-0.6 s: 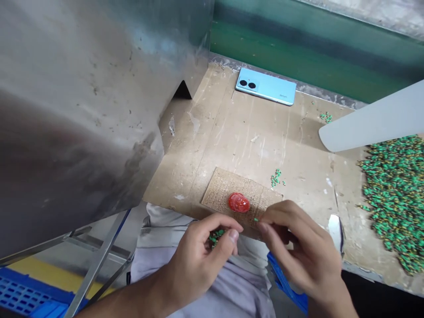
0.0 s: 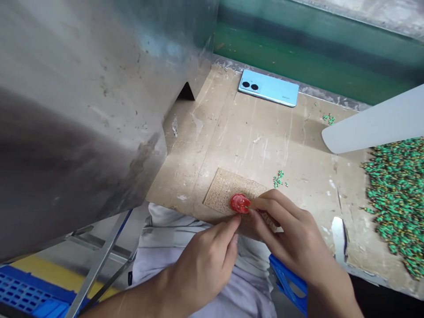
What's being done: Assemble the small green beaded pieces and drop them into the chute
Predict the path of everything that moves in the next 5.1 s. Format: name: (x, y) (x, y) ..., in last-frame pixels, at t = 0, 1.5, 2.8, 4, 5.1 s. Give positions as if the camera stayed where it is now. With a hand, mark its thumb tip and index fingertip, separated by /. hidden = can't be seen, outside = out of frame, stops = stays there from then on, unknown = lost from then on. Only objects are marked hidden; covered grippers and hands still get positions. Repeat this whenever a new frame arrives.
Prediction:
tiny green bead pin: (247, 208) (253, 207) (277, 216) (286, 214) (279, 251)
left hand: (232, 234)/(246, 216) (233, 235)/(244, 218) (235, 234)/(244, 219) (235, 238)/(245, 225) (257, 247)/(253, 244)
right hand: (254, 213)/(248, 211) (259, 209)/(258, 217) (282, 218)/(279, 223) (292, 218)/(292, 224) (279, 253)/(282, 259)

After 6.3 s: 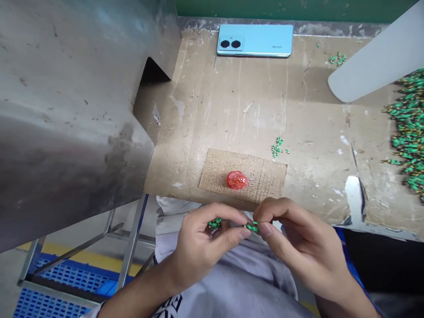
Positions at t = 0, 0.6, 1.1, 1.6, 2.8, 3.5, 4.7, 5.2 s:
bunch of green and gold beaded pieces: (215, 223) (216, 227) (216, 227) (218, 231) (225, 233) hidden (220, 228) (223, 227)
green and gold beaded piece: (252, 228) (254, 233) (254, 234) (258, 241) (262, 240) (254, 239) (250, 233) (248, 229)
left hand: (252, 229)/(249, 226) (253, 236)/(256, 230) (253, 235)/(255, 231) (263, 241)/(260, 241) (271, 250)/(264, 236) (251, 236)/(262, 245) (246, 236)/(252, 240) (247, 238)/(241, 232)
right hand: (259, 224)/(262, 231) (256, 228)/(262, 240) (255, 228)/(261, 241) (256, 235)/(263, 251) (264, 248)/(264, 248) (263, 246)/(257, 246) (255, 247)/(254, 250) (281, 256)/(249, 255)

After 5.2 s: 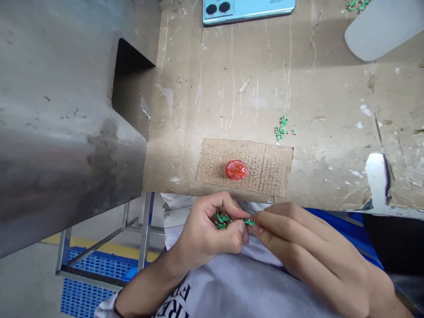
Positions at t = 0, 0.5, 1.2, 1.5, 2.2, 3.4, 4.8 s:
bunch of green and gold beaded pieces: (222, 221) (223, 223) (238, 223) (238, 226) (237, 233) (232, 223) hidden
green and gold beaded piece: (248, 222) (253, 227) (284, 230) hidden hidden hidden hidden
left hand: (249, 231)/(241, 226) (245, 231)/(242, 233) (272, 233)/(269, 224) (255, 224)/(263, 216) (246, 223)/(259, 221) (262, 223)/(268, 237) (236, 206)/(245, 184)
right hand: (285, 251)/(251, 249) (278, 255)/(254, 263) (313, 238)/(298, 242) outside (294, 133)/(287, 137) (271, 228)/(258, 231) (251, 173)/(247, 177)

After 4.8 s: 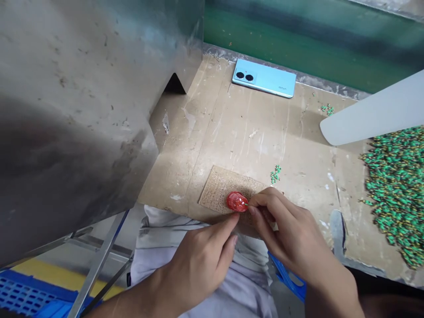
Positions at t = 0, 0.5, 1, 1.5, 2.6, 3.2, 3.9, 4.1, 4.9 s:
tiny green bead pin: (246, 205) (247, 202) (247, 204) (248, 202) (284, 206) (276, 209) (277, 210) (274, 211) (281, 243)
left hand: (234, 236)/(245, 216) (232, 232)/(243, 214) (232, 233)/(243, 214) (232, 232)/(245, 214) (230, 234)/(243, 213) (231, 234)/(243, 214) (229, 235)/(244, 215) (229, 236)/(244, 214) (252, 245)/(260, 244)
right hand: (255, 208)/(250, 211) (253, 205)/(250, 208) (252, 206)/(249, 210) (251, 204)/(249, 209) (288, 210)/(285, 215) (281, 211)/(280, 216) (282, 213)/(280, 218) (280, 213)/(279, 219) (282, 249)/(285, 254)

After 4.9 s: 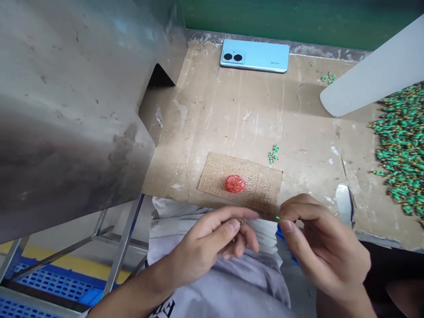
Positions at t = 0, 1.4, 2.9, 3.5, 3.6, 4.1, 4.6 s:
bunch of green and gold beaded pieces: hidden (214, 223) hidden (217, 230) (217, 229) (217, 225) (245, 231)
tiny green bead pin: (278, 218) (256, 232) hidden hidden hidden hidden hidden
left hand: (245, 220)/(256, 220) (251, 235)/(244, 230) (250, 236)/(243, 239) (249, 239)/(251, 230) (244, 238)/(250, 232) (237, 235)/(237, 240) (248, 224)/(254, 218)
right hand: (279, 224)/(281, 227) (259, 233)/(260, 242) (247, 242)/(247, 244) (258, 235)/(250, 236) (259, 237)/(250, 238) (256, 247)/(243, 245) outside

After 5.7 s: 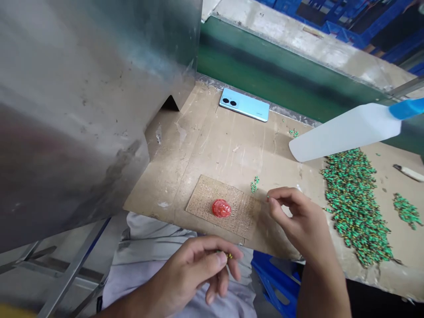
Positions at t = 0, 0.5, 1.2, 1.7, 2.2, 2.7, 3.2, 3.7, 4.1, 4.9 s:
bunch of green and gold beaded pieces: (228, 256) (209, 254) hidden hidden hidden hidden hidden hidden hidden (213, 242)
tiny green bead pin: (268, 199) (254, 203) (233, 211) (226, 208) (225, 206) (228, 210) (227, 211) (225, 209) (239, 211) (254, 214)
left hand: (234, 254)/(244, 260) (232, 252)/(231, 273) (221, 243)/(230, 238) (220, 245)/(230, 221) (219, 246)/(230, 222) (219, 245)/(232, 222) (219, 245)/(233, 225) (218, 244)/(231, 225) (217, 244)/(229, 225) (217, 243)/(226, 227)
right hand: (270, 202)/(269, 204) (238, 262)/(233, 264) (239, 216)/(235, 219) (232, 210)/(229, 214) (229, 211)/(228, 214) (233, 214)/(230, 215) (231, 213)/(228, 217) (230, 212)/(227, 215) (247, 213)/(243, 216) (258, 216)/(259, 222)

